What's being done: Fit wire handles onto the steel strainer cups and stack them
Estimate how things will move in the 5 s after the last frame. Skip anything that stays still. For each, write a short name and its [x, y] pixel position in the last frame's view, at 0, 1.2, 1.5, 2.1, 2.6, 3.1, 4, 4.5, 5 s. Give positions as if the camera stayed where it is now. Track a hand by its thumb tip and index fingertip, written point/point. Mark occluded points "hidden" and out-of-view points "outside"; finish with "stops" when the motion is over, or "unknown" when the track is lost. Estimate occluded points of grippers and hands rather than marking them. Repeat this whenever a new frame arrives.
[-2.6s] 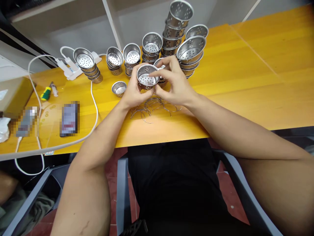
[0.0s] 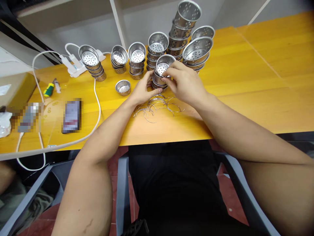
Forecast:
perforated steel strainer cup: [165, 66] [165, 65] [171, 60] stops
perforated steel strainer cup: [123, 87] [123, 87] [123, 87] [123, 86] [145, 81] [143, 72] [141, 74] [143, 73] hidden
stack of steel strainer cups: [158, 82] [161, 79] [167, 77] stops
thin curved wire handle: hidden hidden hidden hidden hidden hidden [150, 90] [156, 84] [161, 72]
left hand: [161, 92]/[160, 71] [159, 87]/[153, 74] [158, 88]/[154, 81] [130, 93]/[119, 79] [145, 95]/[143, 73] [149, 84]/[140, 63] [151, 82]/[141, 65] [152, 80]/[142, 61] unknown
right hand: [160, 78]/[156, 78] [162, 74]/[158, 69] [154, 95]/[153, 96] [155, 104]/[154, 99] [157, 100]/[154, 100] [158, 99]/[154, 101] [154, 91]/[153, 92] [157, 80]/[155, 79] [163, 75]/[161, 76]

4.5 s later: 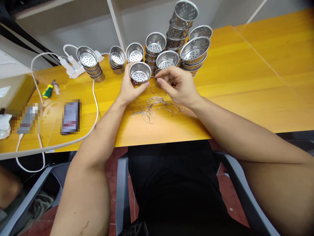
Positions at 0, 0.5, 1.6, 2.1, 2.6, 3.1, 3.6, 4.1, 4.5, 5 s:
perforated steel strainer cup: [140, 73] hidden [149, 79] [152, 82] [149, 81] [151, 82] [151, 81] [148, 78] [149, 78] [151, 80]
thin curved wire handle: [154, 85] [158, 72] [156, 73] [156, 76] [152, 80] [155, 81] [155, 81] [153, 82] [153, 83] hidden
right hand: [154, 81]/[153, 80] [160, 75]/[159, 77] [152, 76]/[154, 77] [152, 76]/[156, 76] [151, 86]/[156, 83] [152, 91]/[159, 85] [152, 92]/[158, 84] [149, 95]/[152, 86] [150, 96]/[150, 85] [150, 97]/[146, 85]

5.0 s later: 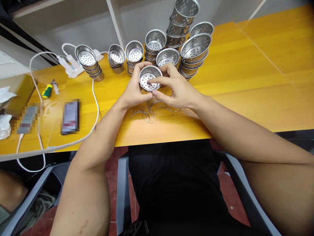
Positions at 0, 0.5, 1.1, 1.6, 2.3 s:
perforated steel strainer cup: [168, 58] [168, 58] [168, 58] [170, 60] [184, 56]
perforated steel strainer cup: [151, 79] [153, 67] [142, 75] [140, 75] [146, 77]
stack of steel strainer cups: hidden hidden [161, 78] [166, 76] [178, 72]
tall stack of steel strainer cups: [194, 58] [194, 58] [194, 58] [194, 58] [207, 59]
left hand: [157, 94]/[150, 65] [149, 86]/[146, 65] [150, 85]/[141, 64] [147, 84]/[136, 66] [151, 88]/[142, 71]
right hand: [150, 96]/[146, 84] [159, 79]/[155, 76] [148, 95]/[144, 75] [144, 90]/[141, 72] [151, 86]/[157, 70]

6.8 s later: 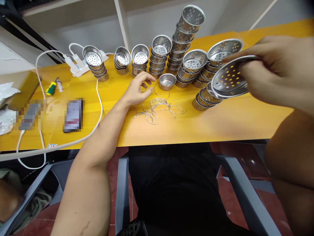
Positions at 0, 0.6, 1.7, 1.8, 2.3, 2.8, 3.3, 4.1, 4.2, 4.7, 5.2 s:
perforated steel strainer cup: [185, 82] [156, 79] [104, 51] [106, 52] [136, 62] [150, 81] [149, 79] [150, 79] [150, 79] [151, 78] [152, 81]
perforated steel strainer cup: [216, 92] hidden [129, 80] [127, 80] [126, 78] [124, 76] stops
short stack of steel strainer cups: [204, 100] hidden [131, 86] [128, 86] [127, 86] stops
thin curved wire handle: hidden hidden hidden hidden hidden hidden [156, 93] [160, 74] stops
left hand: [153, 90]/[154, 82] [160, 96]/[157, 67] [126, 80]/[113, 41] [137, 91]/[127, 53] [145, 74]/[125, 42] [156, 93]/[150, 72] [153, 92]/[148, 71] [154, 92]/[149, 70] [155, 92]/[149, 70] [158, 94]/[151, 70] [157, 94]/[152, 72]

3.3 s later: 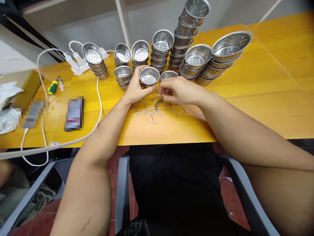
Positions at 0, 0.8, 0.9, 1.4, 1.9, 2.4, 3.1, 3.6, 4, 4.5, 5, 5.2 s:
perforated steel strainer cup: [149, 77] [150, 77] [151, 77] [151, 76] [153, 79] [156, 81] [152, 79] [153, 80] [154, 78] [153, 77] [153, 76] [162, 68]
thin curved wire handle: [157, 92] [160, 72] [161, 72] [160, 70] [161, 72] [160, 75] [156, 77] [158, 77] [161, 74] [157, 82] hidden hidden
left hand: [153, 90]/[148, 68] [154, 90]/[149, 68] [156, 91]/[150, 67] [158, 93]/[152, 67] [157, 93]/[153, 70] [160, 101]/[157, 70] [156, 91]/[156, 73] [158, 94]/[157, 72] [157, 92]/[155, 70] [158, 91]/[154, 65] [160, 87]/[154, 63] [158, 88]/[152, 61]
right hand: [164, 97]/[163, 97] [158, 70]/[159, 69] [158, 70]/[158, 69] [163, 71]/[162, 72] [158, 73]/[161, 75] [154, 73]/[162, 76] [156, 79]/[159, 77] [153, 84]/[163, 77] [157, 76]/[161, 72] [155, 90]/[153, 85] [153, 91]/[152, 80] [158, 82]/[157, 80]

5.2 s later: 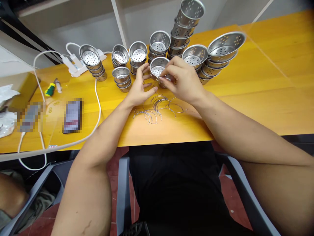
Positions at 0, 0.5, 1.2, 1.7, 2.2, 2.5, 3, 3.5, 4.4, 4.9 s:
perforated steel strainer cup: [159, 68] [166, 72] stops
perforated steel strainer cup: [121, 75] [121, 75] [122, 73] [119, 66] [148, 78] [145, 78] [145, 75] [144, 77] [141, 74] [141, 69]
left hand: [157, 88]/[149, 62] [157, 93]/[157, 75] [130, 74]/[117, 64] [131, 70]/[113, 50] [157, 94]/[146, 60] [156, 89]/[147, 66] [154, 85]/[144, 62] [156, 87]/[147, 66] [151, 86]/[141, 65] [146, 83]/[139, 59]
right hand: [156, 82]/[156, 81] [161, 79]/[162, 82] [156, 86]/[152, 84] [158, 94]/[152, 93] unknown

